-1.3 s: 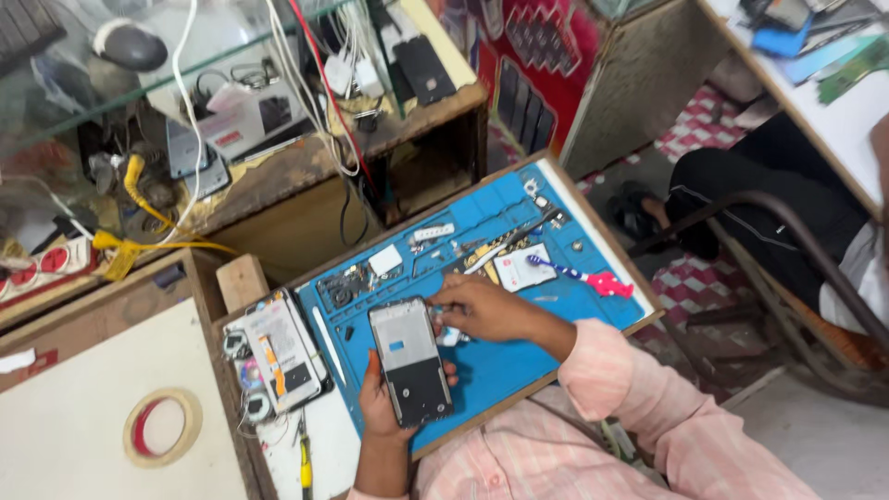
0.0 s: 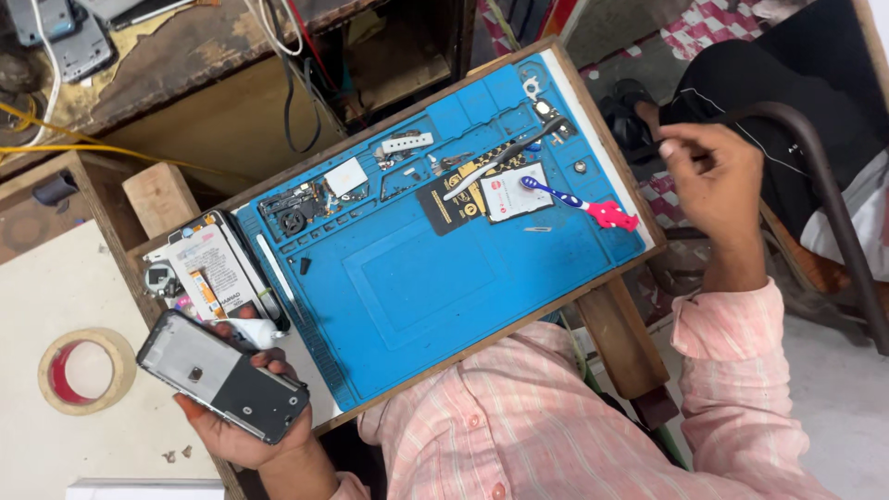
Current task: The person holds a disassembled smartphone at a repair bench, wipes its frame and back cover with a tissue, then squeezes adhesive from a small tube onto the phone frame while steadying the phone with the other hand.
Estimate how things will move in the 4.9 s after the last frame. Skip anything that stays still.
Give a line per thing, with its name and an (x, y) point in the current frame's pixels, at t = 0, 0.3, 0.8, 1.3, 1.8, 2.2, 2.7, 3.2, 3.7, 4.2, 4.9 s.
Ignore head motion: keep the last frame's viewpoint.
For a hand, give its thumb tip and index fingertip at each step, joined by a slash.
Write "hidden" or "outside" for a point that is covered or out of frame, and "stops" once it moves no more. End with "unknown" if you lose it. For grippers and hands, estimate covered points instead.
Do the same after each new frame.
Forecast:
silver and black phone frame: (222, 376) (174, 424) (269, 348) (295, 326) (357, 302) (363, 302) (361, 308) (363, 310) (362, 310) (362, 309) (328, 294)
small white adhesive tube: (258, 332) (206, 366) (305, 296) (335, 273) (397, 257) (406, 260) (403, 271) (403, 275) (401, 275) (402, 275) (359, 255)
small black tube cap: (304, 264) (304, 264) (357, 256) (406, 249) (452, 242) (463, 237) (452, 286) (445, 289) (447, 289) (446, 288) hidden
left hand: (176, 397)/(211, 335) (128, 466)/(142, 389) (216, 376)/(254, 301) (239, 361)/(291, 276) (297, 318)/(355, 250) (307, 317)/(363, 249) (307, 314)/(350, 256) (309, 313)/(356, 254) (309, 315)/(352, 255) (309, 315)/(354, 255) (276, 302)/(333, 246)
right hand: (668, 145)/(668, 132) (582, 154)/(579, 137) (329, 264)/(310, 259) (383, 228)/(361, 220) (459, 244)/(461, 228) (470, 243)/(473, 227) (454, 291)/(465, 279) (448, 296)/(459, 284) (448, 297)/(459, 285) (447, 297)/(458, 285) (447, 275)/(451, 263)

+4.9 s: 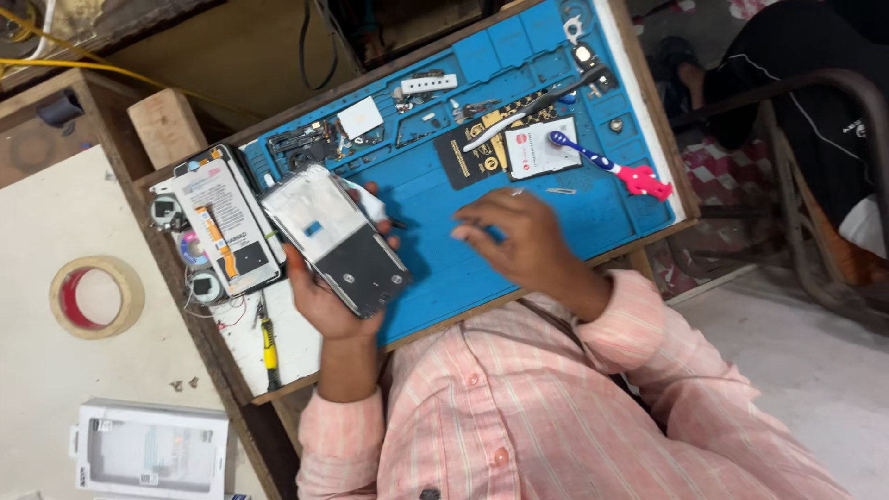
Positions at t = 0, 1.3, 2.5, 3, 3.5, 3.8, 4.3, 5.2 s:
silver and black phone frame: (336, 242) (417, 248) (429, 253) (428, 255) (424, 253) (426, 253) stops
small white adhesive tube: (371, 204) (334, 214) stops
left hand: (284, 246)/(344, 193) (368, 229)/(436, 214) (354, 240)/(452, 230) (375, 236)/(449, 231) (358, 238)/(445, 227) (346, 241)/(447, 230) (377, 235)/(444, 228) (384, 231)/(451, 222)
right hand: (460, 232)/(465, 220) (554, 181)/(546, 172) (410, 194)/(409, 186) (405, 217)/(406, 210) (422, 216)/(418, 208) (411, 203)/(410, 197) (407, 227)/(407, 223) (412, 196)/(405, 191)

